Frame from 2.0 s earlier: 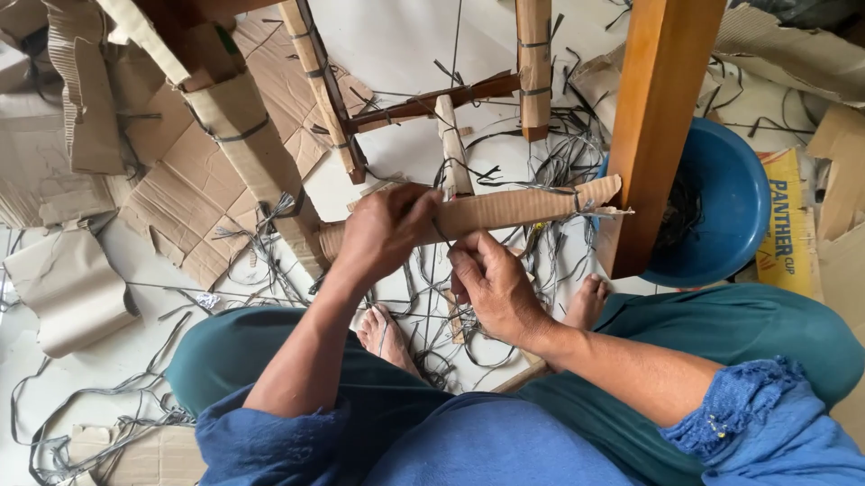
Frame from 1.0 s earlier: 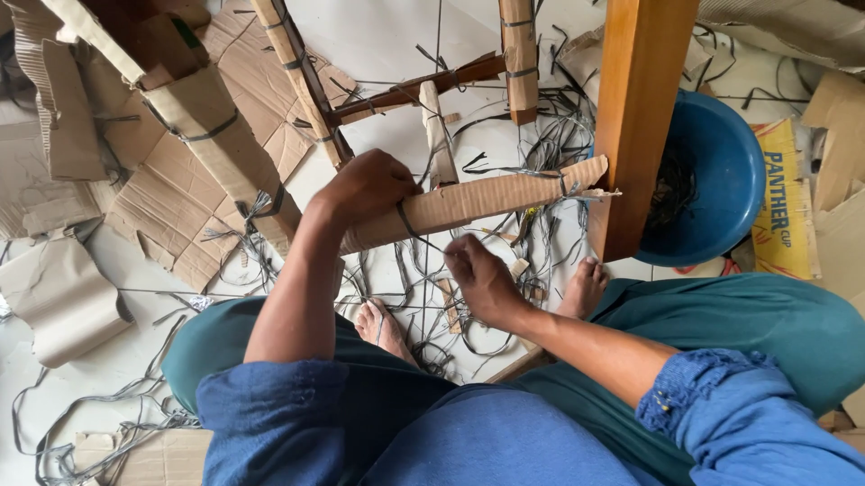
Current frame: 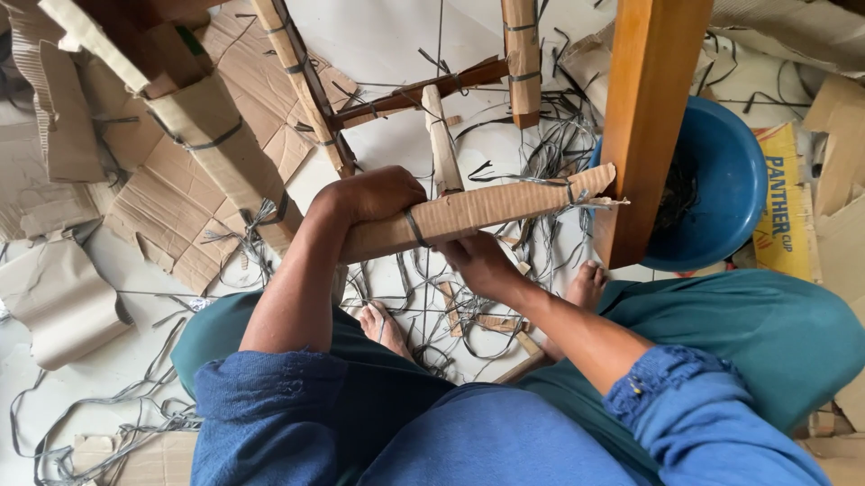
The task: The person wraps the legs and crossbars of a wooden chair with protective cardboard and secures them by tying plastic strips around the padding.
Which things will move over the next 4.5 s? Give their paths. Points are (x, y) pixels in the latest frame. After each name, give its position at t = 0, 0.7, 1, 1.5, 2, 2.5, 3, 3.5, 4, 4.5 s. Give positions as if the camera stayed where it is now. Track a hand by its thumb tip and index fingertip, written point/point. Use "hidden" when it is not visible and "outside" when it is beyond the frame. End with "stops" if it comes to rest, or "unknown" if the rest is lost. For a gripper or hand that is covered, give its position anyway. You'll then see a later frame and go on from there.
dark grey plastic strip: (415, 229) (440, 235) (439, 236) (447, 182) (445, 196) (422, 193) (424, 192) (458, 201) (467, 205) (452, 196)
left hand: (430, 201)/(428, 215) (419, 241)/(417, 195) (417, 236)/(424, 182) (452, 202)/(446, 216) (440, 175)/(442, 200) (451, 174)/(451, 191) (450, 172)/(452, 194) (450, 184)/(455, 191) (463, 202)/(472, 195) (459, 213)/(464, 213)
right hand: (443, 243)/(449, 266) (464, 278)/(463, 302) (453, 271)/(461, 300) (470, 164)/(455, 149) (463, 226)/(464, 230) (448, 223)/(448, 209) (456, 215)/(453, 213) (487, 184)/(478, 193) (509, 162)/(503, 172) (485, 136)/(466, 120)

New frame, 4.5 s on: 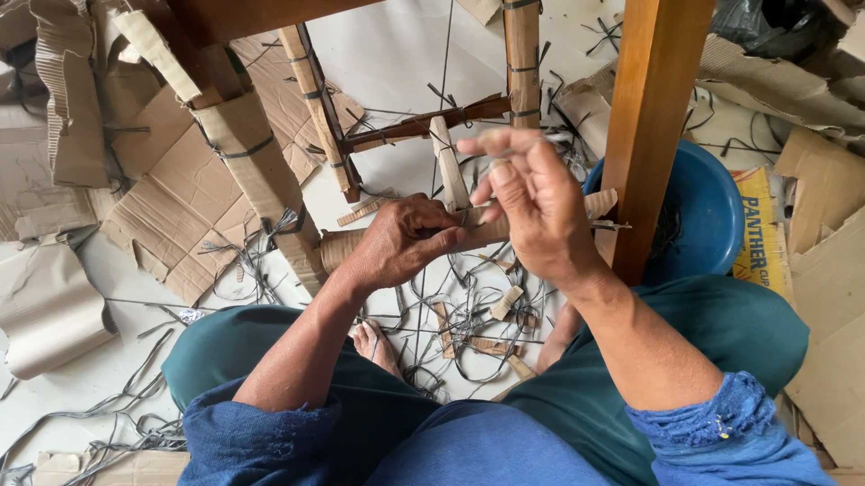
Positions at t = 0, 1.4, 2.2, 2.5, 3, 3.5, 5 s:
dark grey plastic strip: (464, 216) (453, 224) (464, 220) (463, 218) (464, 220) (485, 236) (446, 222)
left hand: (467, 233)/(471, 234) (454, 222)/(459, 229) (455, 229)/(463, 228) (474, 235)/(472, 242) (465, 220)/(452, 250) (462, 221)/(431, 248) (453, 192)/(449, 220)
right hand: (500, 163)/(483, 148) (451, 230)/(450, 211) (464, 228)/(466, 204) (467, 240)/(458, 201) (492, 234)/(485, 192) (582, 239)/(576, 217) (444, 231)/(447, 209)

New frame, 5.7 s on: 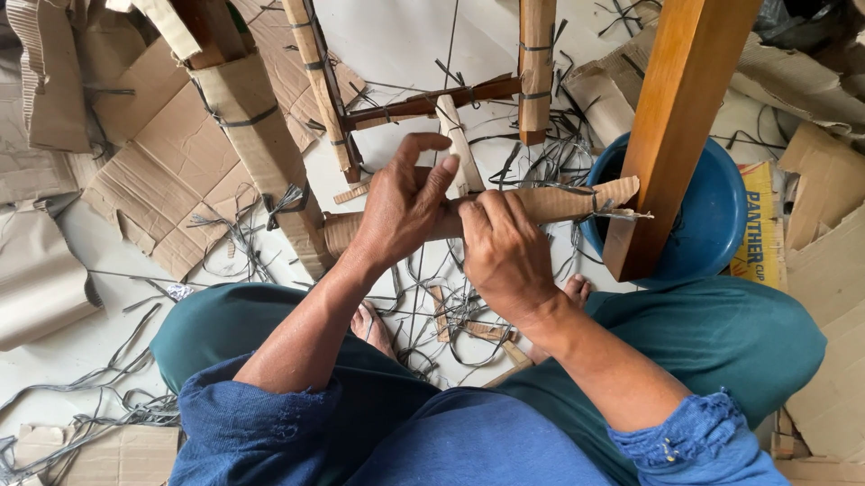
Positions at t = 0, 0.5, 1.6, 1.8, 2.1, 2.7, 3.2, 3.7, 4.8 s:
dark grey plastic strip: (459, 203) (461, 213) (462, 234) (468, 232) (464, 236) (477, 239) (501, 229) (487, 211) (472, 202)
left hand: (454, 159)/(450, 148) (464, 230)/(459, 204) (471, 169)/(464, 206) (473, 156)/(467, 186) (472, 155)/(463, 177) (479, 208)/(489, 203) (477, 218)/(492, 213) (483, 207)/(473, 223) (477, 199)/(476, 169)
right hand: (472, 212)/(465, 212) (471, 206)/(470, 216) (472, 302)/(477, 313) (496, 278)/(494, 301) (484, 295)/(479, 315) (495, 304)/(487, 322) (549, 243)/(552, 263) (533, 141)/(542, 100) (468, 219)/(476, 208)

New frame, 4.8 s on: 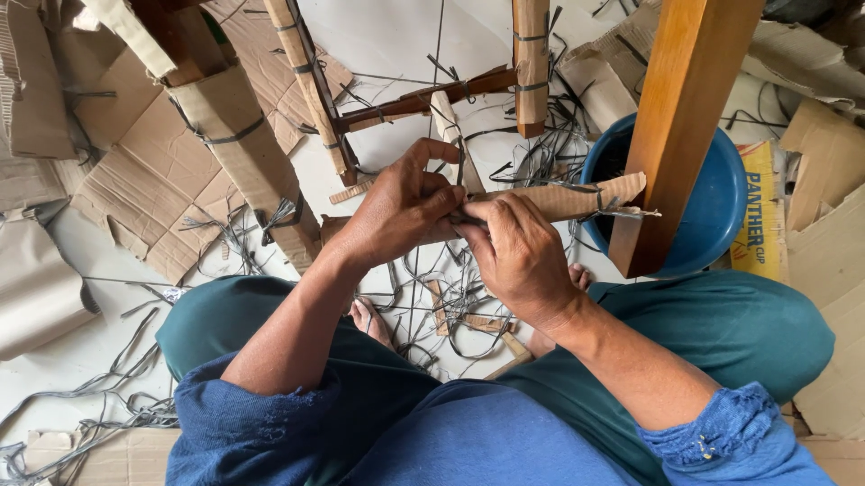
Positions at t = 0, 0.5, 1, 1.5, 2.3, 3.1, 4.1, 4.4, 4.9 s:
dark grey plastic strip: (459, 203) (462, 208) (454, 217) (453, 219) (457, 225) stops
left hand: (465, 199)/(463, 167) (466, 208)/(465, 164) (447, 223)/(460, 157) (443, 219)/(448, 221) (438, 261)/(429, 272) (442, 261)/(438, 270) (411, 265)/(393, 214) (393, 237)/(388, 225) (392, 235)/(391, 230)
right hand: (456, 220)/(464, 209) (459, 218)/(468, 215) (466, 219)/(462, 218) (467, 209)/(463, 214) (486, 194)/(499, 207) (486, 181)/(484, 213) (496, 170)/(490, 165) (559, 192)/(546, 184) outside/(839, 167)

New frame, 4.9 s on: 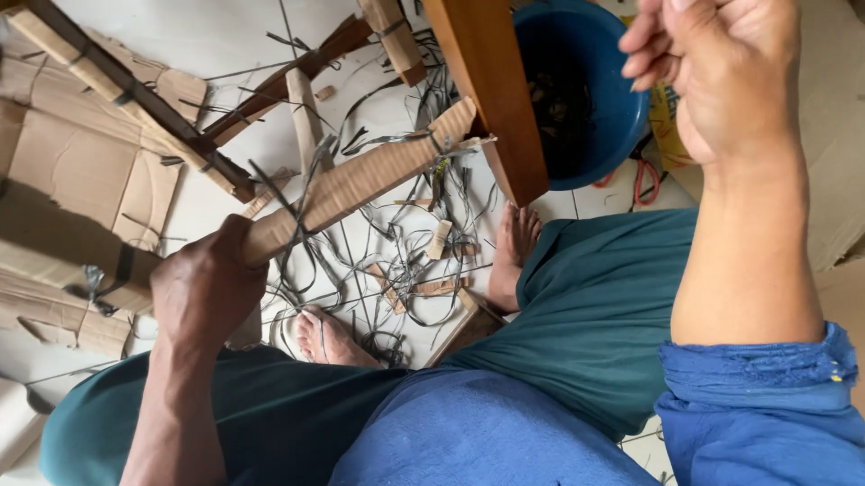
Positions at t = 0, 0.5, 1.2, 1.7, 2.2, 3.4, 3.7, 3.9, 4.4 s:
left hand: (252, 248)/(251, 243) (265, 242)/(235, 272) (266, 252)/(228, 279) (259, 258)/(238, 267) (248, 287)/(234, 218) (221, 219)/(240, 258) (214, 212)/(243, 264) (211, 213)/(239, 264) (221, 197)/(248, 266)
right hand: outside/(643, 14) (566, 126)/(555, 121) (506, 124)/(497, 119) (601, 33)/(604, 41) outside (300, 300)/(292, 282) (281, 288)/(273, 233) (267, 293)/(252, 270) (253, 279)/(266, 291)

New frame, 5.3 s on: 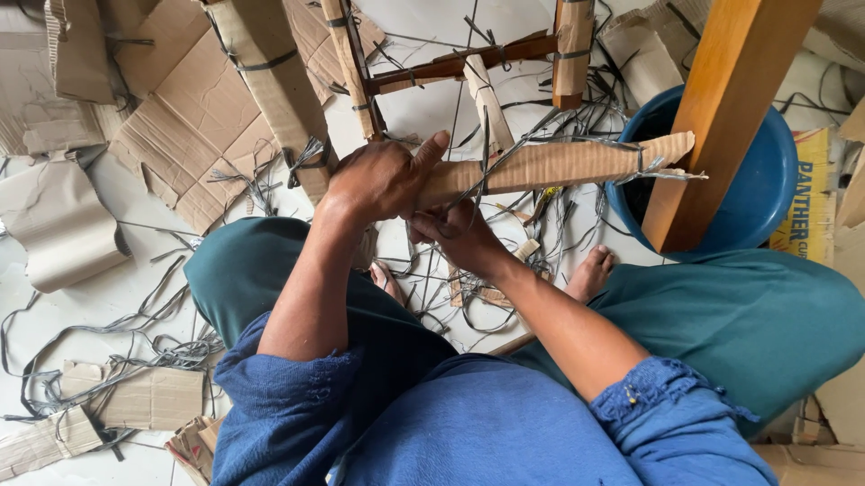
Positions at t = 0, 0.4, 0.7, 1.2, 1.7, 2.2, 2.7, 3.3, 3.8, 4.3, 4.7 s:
dark grey plastic strip: (411, 224) (419, 203) (418, 202) (421, 202) (421, 216) (413, 215) (414, 196) (421, 203) (406, 168) (391, 148) (400, 169)
left hand: (444, 123)/(408, 197) (435, 129)/(407, 201) (409, 114)/(426, 152) (416, 172)/(422, 144) (439, 154)/(410, 200) (431, 150)/(411, 195) (379, 191)/(398, 169) (425, 219)/(428, 176) (408, 166)/(409, 179) (401, 157)/(402, 180) (396, 145)/(402, 168)
right hand: (408, 218)/(410, 236) (408, 214)/(405, 234) (421, 241)/(413, 246) (419, 242)/(409, 243) (416, 223)/(418, 237) (411, 221)/(406, 233) (414, 231)/(412, 243) (436, 200)/(435, 225) (428, 146)/(424, 148) (405, 181)/(418, 180) (415, 161)/(423, 175)

